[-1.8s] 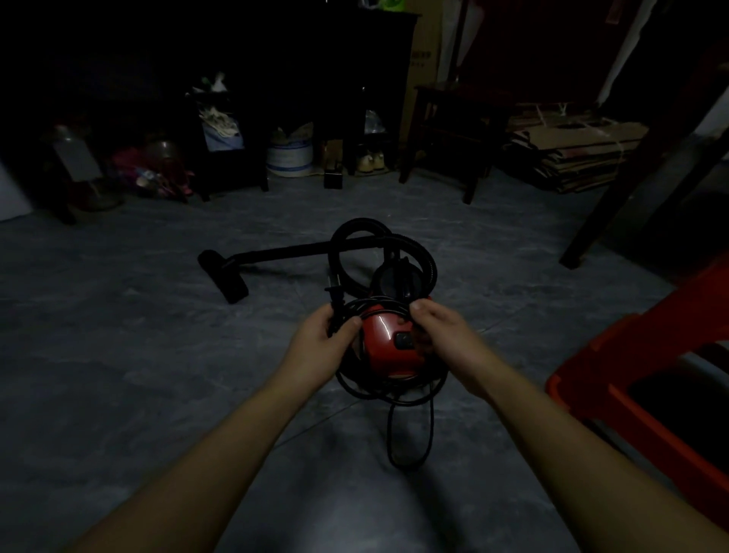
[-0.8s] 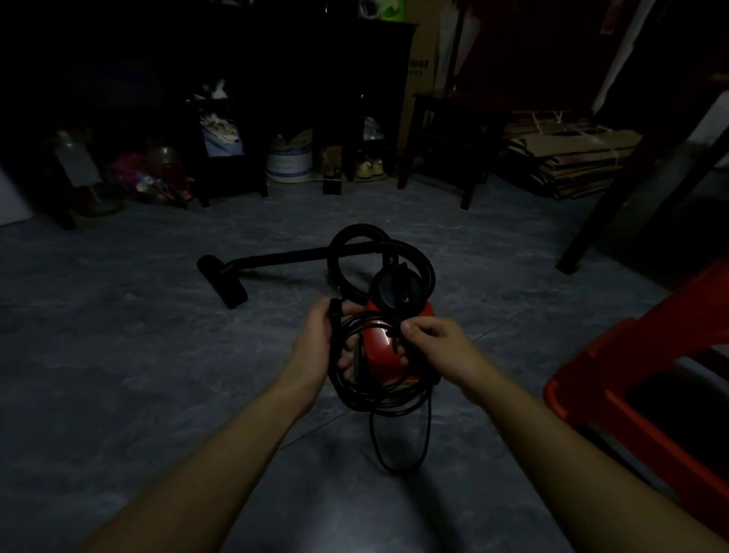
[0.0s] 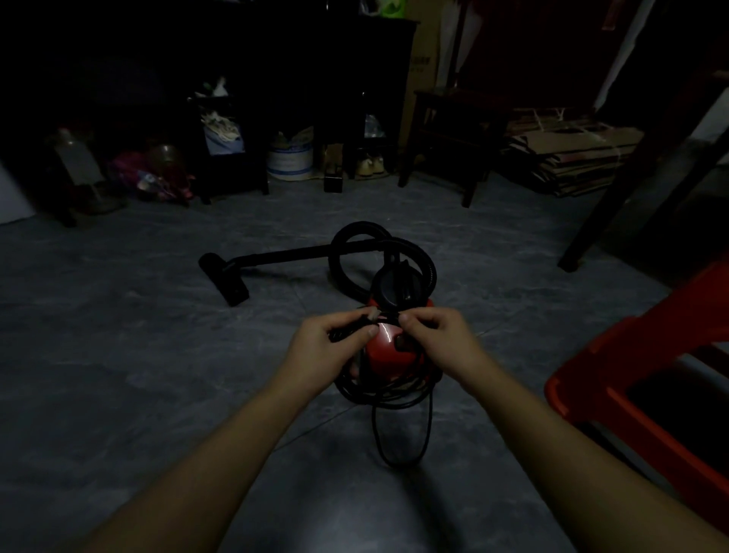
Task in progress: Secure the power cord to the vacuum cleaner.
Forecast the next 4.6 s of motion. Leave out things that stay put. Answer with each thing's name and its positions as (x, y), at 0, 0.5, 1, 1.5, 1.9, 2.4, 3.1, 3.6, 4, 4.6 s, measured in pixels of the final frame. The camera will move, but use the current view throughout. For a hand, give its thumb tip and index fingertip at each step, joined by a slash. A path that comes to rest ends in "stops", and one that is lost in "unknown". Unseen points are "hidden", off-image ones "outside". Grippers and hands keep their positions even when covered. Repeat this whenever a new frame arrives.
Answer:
black power cord: (386, 367) (378, 363) (378, 361) (372, 390) (375, 378) (351, 341) (349, 349) (346, 356) (369, 340) (365, 353)
left hand: (374, 331)/(377, 309) (366, 320)/(364, 311) (356, 306)/(364, 311) (378, 326)/(379, 336) (380, 343)/(378, 326) (323, 303)/(326, 302) (322, 313)/(326, 311) (324, 323)/(320, 315) (398, 376)/(387, 355) (341, 329)/(355, 325)
right hand: (401, 313)/(390, 321) (394, 315)/(388, 327) (394, 317)/(388, 327) (382, 327)/(366, 315) (393, 326)/(391, 323) (401, 314)/(388, 319) (382, 337)/(378, 336) (376, 334)/(368, 336) (391, 320)/(388, 321) (395, 337)/(393, 340)

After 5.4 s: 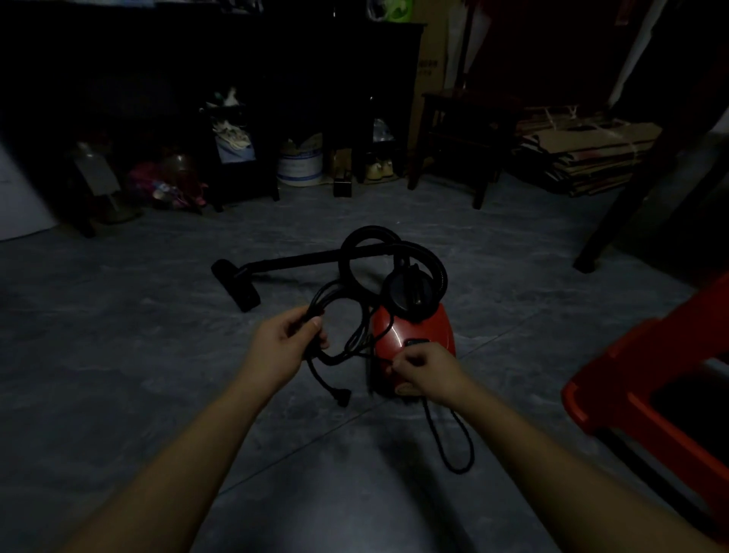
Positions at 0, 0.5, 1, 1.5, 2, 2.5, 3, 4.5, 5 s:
black power cord: (353, 336) (370, 360) (357, 348) (366, 352) (370, 356) (378, 369) (390, 381) (386, 386) (377, 371)
left hand: (317, 319)/(328, 317) (352, 339)/(365, 335) (325, 316)/(322, 323) (329, 324)/(343, 322) (334, 329)/(350, 335) (346, 338)/(360, 349) (372, 350)/(368, 352) (375, 351)/(375, 347) (366, 331)/(361, 344)
right hand: (390, 364)/(389, 378) (385, 331)/(379, 338) (402, 347)/(400, 344) (406, 356)/(406, 356) (408, 349)/(401, 350) (414, 349)/(401, 344) (413, 350)/(414, 363) (396, 330)/(393, 350) (404, 333)/(393, 349)

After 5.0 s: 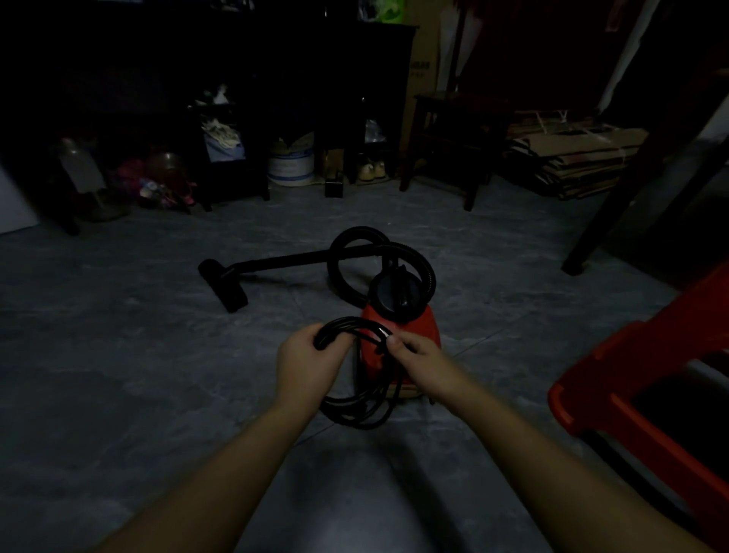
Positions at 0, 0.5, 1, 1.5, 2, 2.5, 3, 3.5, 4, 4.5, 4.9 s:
black power cord: (359, 373) (363, 382) (383, 421) (392, 401) (435, 411) (428, 399) (418, 398) (406, 416) (385, 385) (397, 380) (404, 381)
left hand: (347, 333)/(343, 346) (351, 349)/(342, 353) (376, 374)/(377, 361) (368, 367)/(371, 365) (408, 382)/(407, 370) (421, 352)/(419, 347) (406, 359)/(400, 351) (402, 382)/(406, 369) (362, 358)/(362, 363) (376, 351)/(378, 355) (385, 362)/(386, 365)
right hand: (386, 335)/(375, 351) (389, 336)/(386, 354) (385, 360)/(387, 371) (412, 372)/(409, 353) (450, 368)/(440, 362) (428, 347)/(417, 340) (426, 360)/(429, 368) (415, 373)/(419, 389) (424, 374)/(429, 362) (417, 422)/(421, 437) (446, 421)/(448, 414)

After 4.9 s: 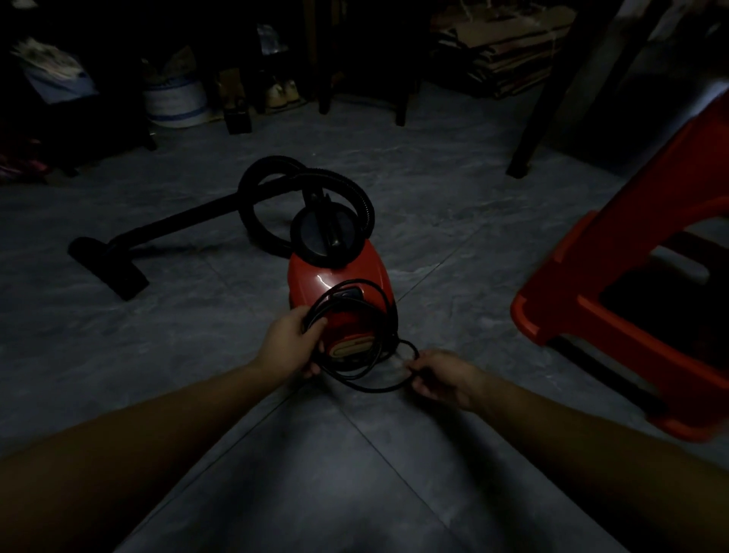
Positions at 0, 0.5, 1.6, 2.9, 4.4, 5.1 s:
black power cord: (352, 336) (389, 323) (356, 329) (349, 327) (363, 352) (359, 365)
left hand: (324, 319)/(325, 323) (360, 312)/(360, 315) (328, 295)/(350, 318) (337, 309)/(341, 318) (345, 338)/(337, 331) (344, 357)/(330, 358)
right hand: (408, 368)/(409, 361) (459, 338)/(453, 321) (386, 307)/(368, 293) (371, 297)/(369, 286) (375, 323)/(376, 327) (370, 334)/(371, 342)

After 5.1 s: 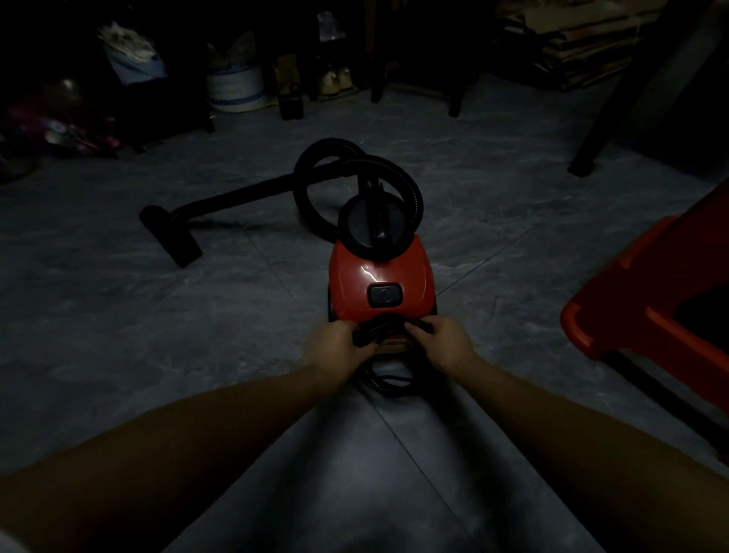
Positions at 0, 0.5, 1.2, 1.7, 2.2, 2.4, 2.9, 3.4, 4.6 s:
left hand: (377, 345)/(362, 344) (366, 339)/(361, 349) (369, 338)/(362, 345) (369, 331)/(356, 351) (371, 334)/(357, 354) (373, 332)/(360, 354) (376, 325)/(363, 352) stops
right hand: (406, 324)/(406, 333) (407, 330)/(409, 342) (405, 321)/(413, 345) (406, 321)/(408, 342) (404, 323)/(406, 340) (404, 323)/(407, 342) (402, 337)/(409, 334) (421, 335)/(425, 321) (417, 335)/(419, 326)

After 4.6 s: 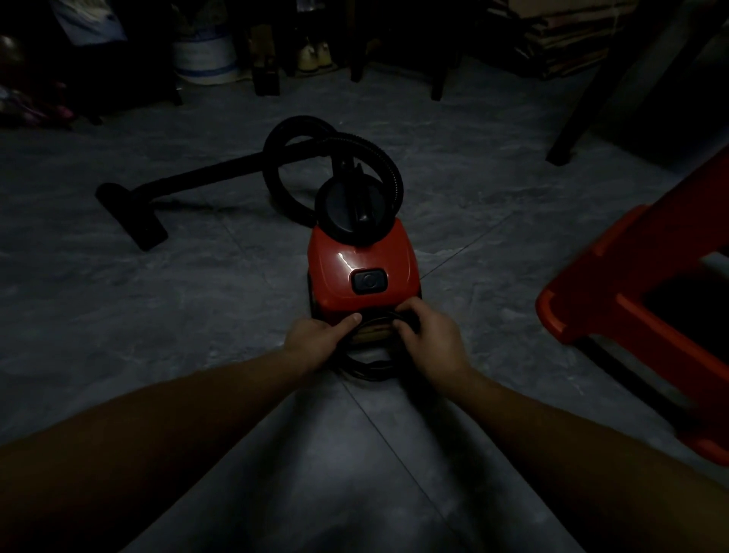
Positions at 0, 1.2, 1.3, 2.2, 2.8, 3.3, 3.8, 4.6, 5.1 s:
right hand: (396, 323)/(397, 313) (391, 310)/(404, 315) (388, 310)/(402, 313) (399, 306)/(403, 314) (397, 315)/(399, 314) (390, 313)/(393, 314) (392, 301)/(394, 307) (391, 318)/(396, 330) (387, 311)/(397, 323)

